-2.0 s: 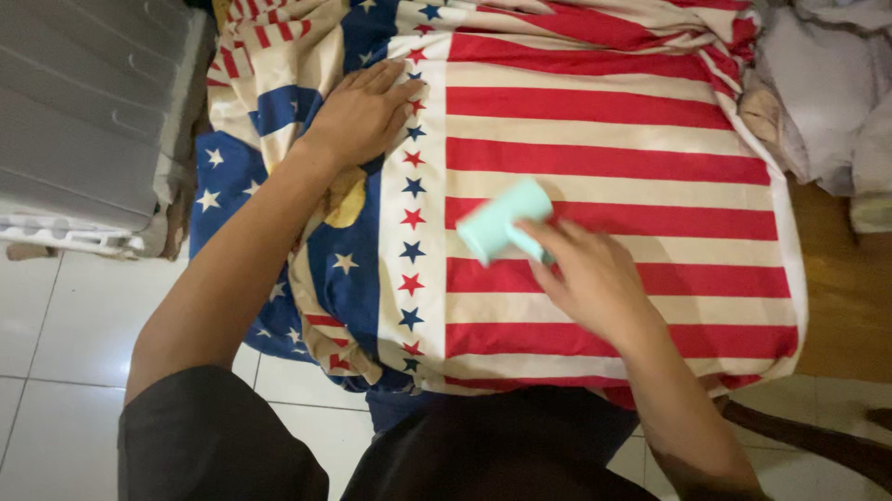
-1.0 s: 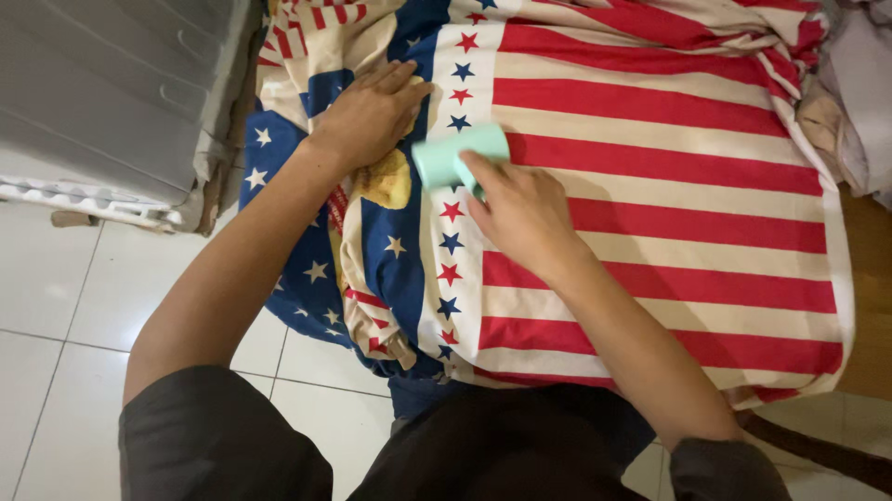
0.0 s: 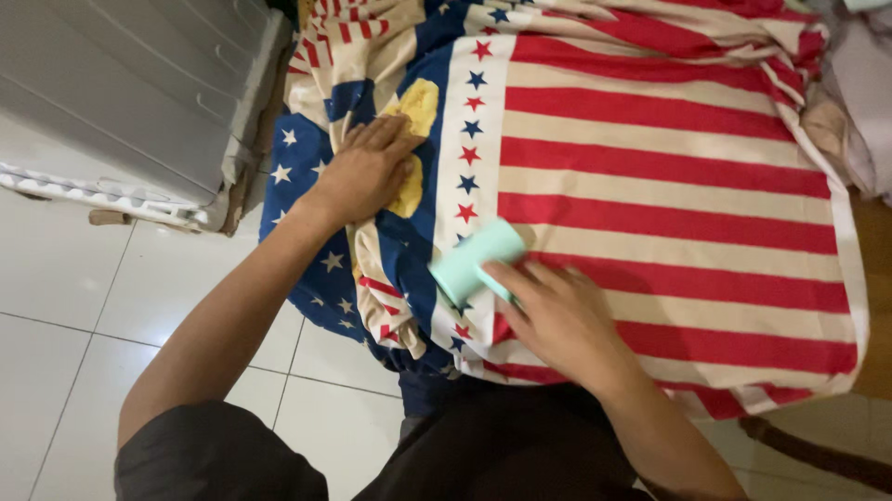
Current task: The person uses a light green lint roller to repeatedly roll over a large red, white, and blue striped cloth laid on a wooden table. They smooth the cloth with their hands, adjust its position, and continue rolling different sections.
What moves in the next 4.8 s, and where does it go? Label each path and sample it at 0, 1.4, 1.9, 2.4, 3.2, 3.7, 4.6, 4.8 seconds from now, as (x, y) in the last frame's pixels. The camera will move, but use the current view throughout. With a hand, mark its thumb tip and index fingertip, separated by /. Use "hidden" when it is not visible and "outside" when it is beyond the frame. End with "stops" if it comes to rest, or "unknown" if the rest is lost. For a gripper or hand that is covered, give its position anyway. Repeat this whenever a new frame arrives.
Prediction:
light green lint roller: (478, 263) (607, 298) (653, 309) (681, 300) (725, 240) (737, 252) (800, 323) (772, 250)
left hand: (408, 167)/(419, 136) (498, 250)/(516, 219) (562, 224)/(587, 184) (630, 191)/(657, 173) (632, 182)/(654, 163) stops
right hand: (500, 299)/(484, 256) (601, 345)/(607, 299) (655, 346)/(652, 295) (683, 348)/(682, 296) (704, 298)/(726, 256) (743, 313)/(751, 266) (816, 368)/(821, 318) (797, 318)/(804, 272)

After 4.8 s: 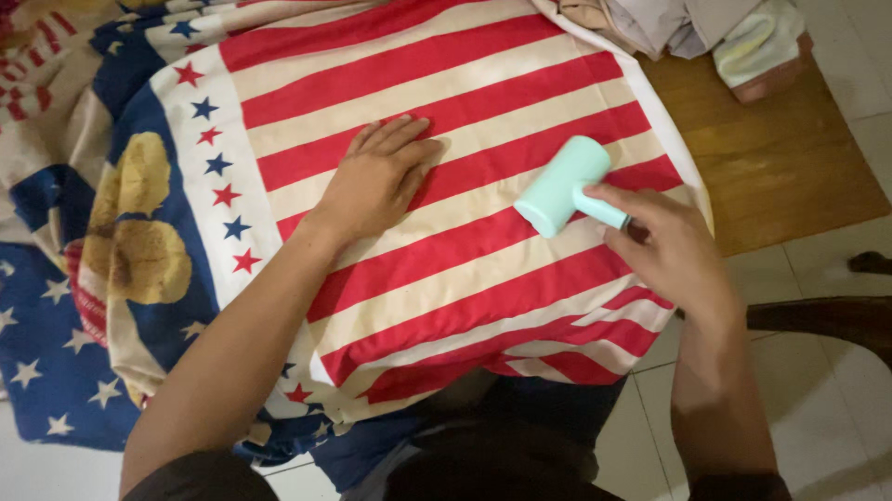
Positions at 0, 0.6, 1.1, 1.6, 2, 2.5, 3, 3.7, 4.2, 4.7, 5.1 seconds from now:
light green lint roller: (566, 188) (621, 155) (634, 199) (737, 164) (767, 140) (767, 140) (767, 140) (767, 140) (767, 140) (767, 140) (755, 158)
red, white and blue stars-and-stripes cloth: (348, 209) (348, 209) (348, 209) (348, 209) (348, 209) (368, 193) (352, 174) (342, 186) (353, 190) stops
left hand: (425, 170)/(441, 143) (430, 179)/(441, 143) (483, 202)/(487, 155) (381, 255)/(384, 206) (322, 252)/(306, 215) (298, 180)/(264, 129) (269, 90)/(238, 40) (258, 117)/(233, 58) (321, 343)/(306, 269) (388, 344)/(390, 306) (473, 182)/(479, 142)
right hand: (613, 242)/(603, 197) (629, 203)/(643, 161) (666, 248)/(664, 202) (742, 193)/(761, 162) (745, 162)/(773, 130) (523, 152)/(534, 100) (490, 80)/(503, 27) (530, 111)/(535, 51) (609, 274)/(618, 213) (701, 247)/(734, 215) (770, 187)/(804, 161)

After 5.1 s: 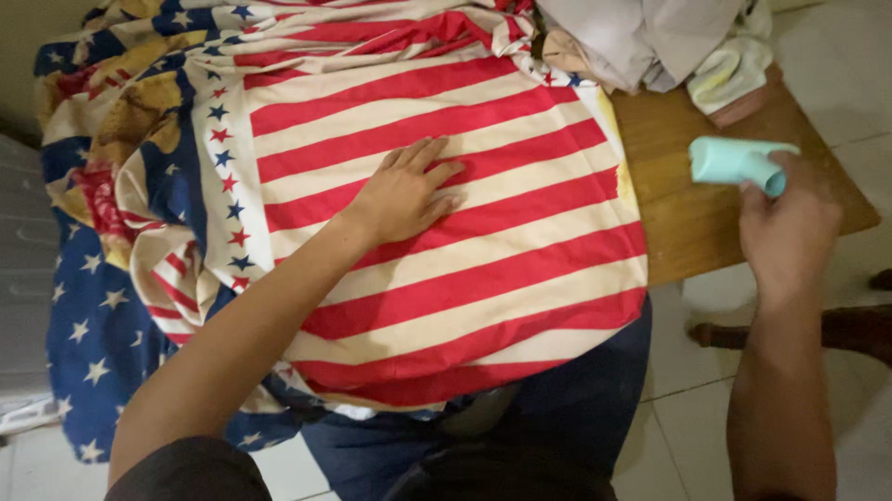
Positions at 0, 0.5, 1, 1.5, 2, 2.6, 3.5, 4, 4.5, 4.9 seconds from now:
light green lint roller: (742, 163) (587, 155) (596, 175) (524, 217) (480, 230) (401, 234) (335, 241) (310, 280) (265, 289) (275, 296)
left hand: (457, 202)/(461, 166) (454, 196)/(452, 153) (453, 198)/(450, 155) (388, 214)/(381, 166) (355, 210)/(352, 172) (314, 194)/(318, 166) (265, 197)/(271, 175) (257, 208)/(262, 180) (250, 207)/(255, 184) (245, 205)/(253, 181)
right hand: (748, 190)/(777, 162) (606, 173)/(609, 139) (611, 202)/(615, 164) (555, 247)/(541, 204) (520, 254)/(495, 214) (444, 261)/(420, 227) (380, 266)/(365, 230) (380, 294)/(351, 269) (352, 302)/(321, 275) (352, 320)/(325, 288)

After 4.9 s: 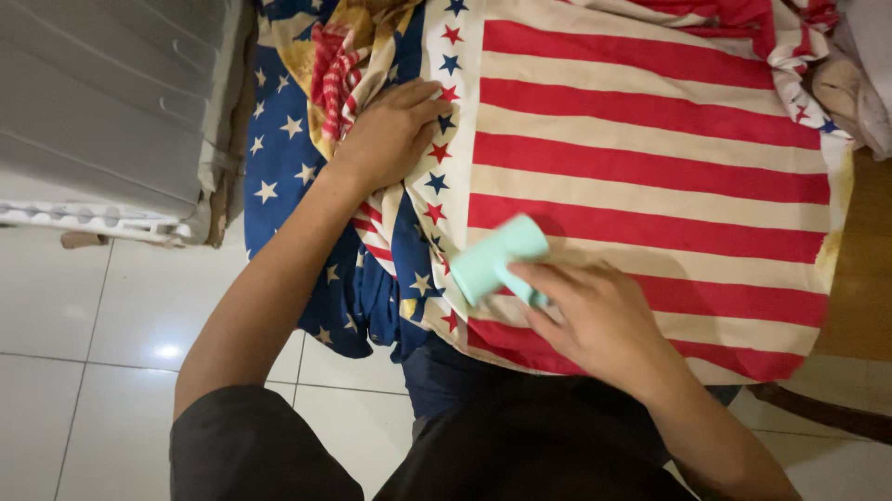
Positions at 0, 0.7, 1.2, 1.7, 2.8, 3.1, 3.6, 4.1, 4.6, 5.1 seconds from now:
light green lint roller: (500, 260) (782, 273) outside outside stops
red, white and blue stars-and-stripes cloth: (537, 181) (537, 181) (537, 181) (533, 187) (515, 181) (517, 190) (504, 198) (505, 205) (515, 202) (531, 204)
left hand: (428, 130)/(446, 108) (474, 286)/(493, 232) (446, 310)/(450, 285) (444, 285)/(440, 278) (435, 209)/(439, 189) (445, 246)/(444, 218) (455, 319)/(458, 307) (475, 340)/(474, 334) (458, 301)/(453, 305) (476, 319)/(468, 319)
right hand: (520, 300)/(506, 257) (767, 333)/(796, 294) outside unknown

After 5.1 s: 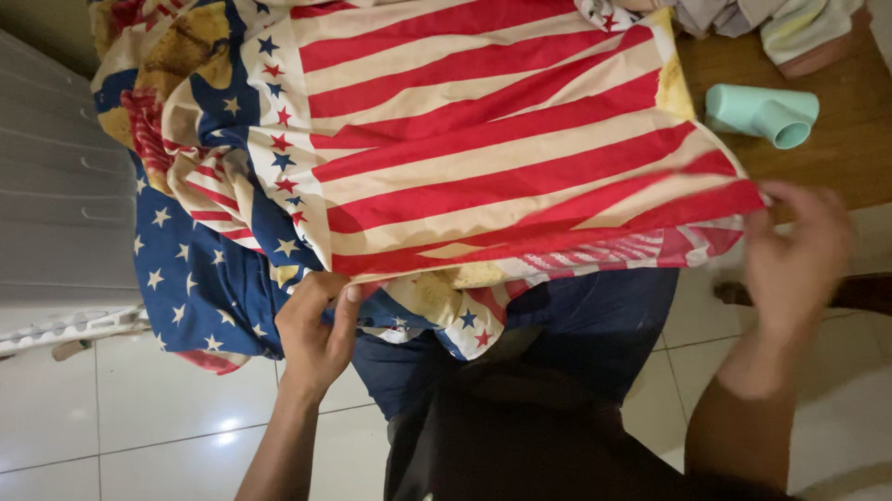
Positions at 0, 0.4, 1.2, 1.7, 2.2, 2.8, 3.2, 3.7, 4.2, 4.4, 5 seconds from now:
red, white and blue stars-and-stripes cloth: (404, 167) (416, 166) (421, 169) (422, 169) (412, 168) (413, 182) (429, 186) (428, 182) (422, 186) (426, 187) (442, 190)
left hand: (358, 283)/(354, 286) (390, 326)/(383, 319) (482, 332)/(479, 305) (490, 307)/(504, 287) (396, 253)/(373, 217) (428, 345)/(418, 344) (419, 316)/(415, 303) (394, 327)/(375, 297) (359, 324)/(348, 284) (362, 321)/(351, 285) (378, 331)/(369, 298)
right hand: (755, 221)/(760, 201) (800, 244)/(813, 232) (781, 258)/(791, 246) (785, 279)/(791, 266) (707, 189)/(714, 161) (662, 167)/(671, 140) (523, 324)/(527, 294) (462, 347)/(457, 319) (597, 293)/(616, 276) (660, 268)/(708, 246) (801, 259)/(806, 247)

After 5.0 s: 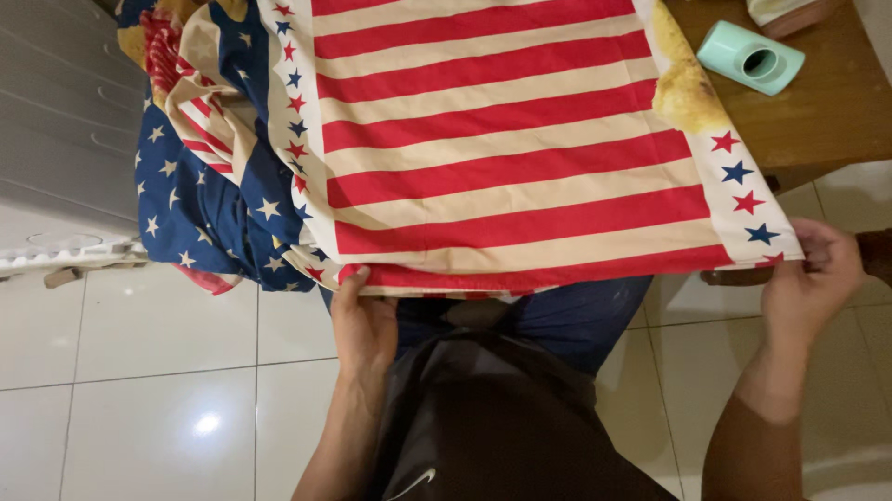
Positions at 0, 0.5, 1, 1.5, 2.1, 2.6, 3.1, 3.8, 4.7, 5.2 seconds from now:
red, white and blue stars-and-stripes cloth: (439, 146) (430, 152) (415, 150) (414, 141) (410, 138) (412, 120) (406, 99) (408, 87) stops
left hand: (361, 275)/(356, 244) (306, 277)/(299, 253) (279, 290)/(260, 260) (292, 226)/(257, 205) (278, 183)/(199, 152) (223, 135)/(203, 121) (225, 66)/(206, 49) (310, 198)/(268, 146) (227, 160)/(232, 136) (215, 204)/(205, 193)
right hand: (788, 247)/(794, 234) (770, 244)/(786, 232) (723, 287)/(723, 254) (645, 115)/(659, 79) (639, 109)/(653, 76) (621, 79)/(646, 39) (603, 29)/outside (609, 194)/(614, 147) (643, 179)/(657, 154) (662, 189)/(664, 174)

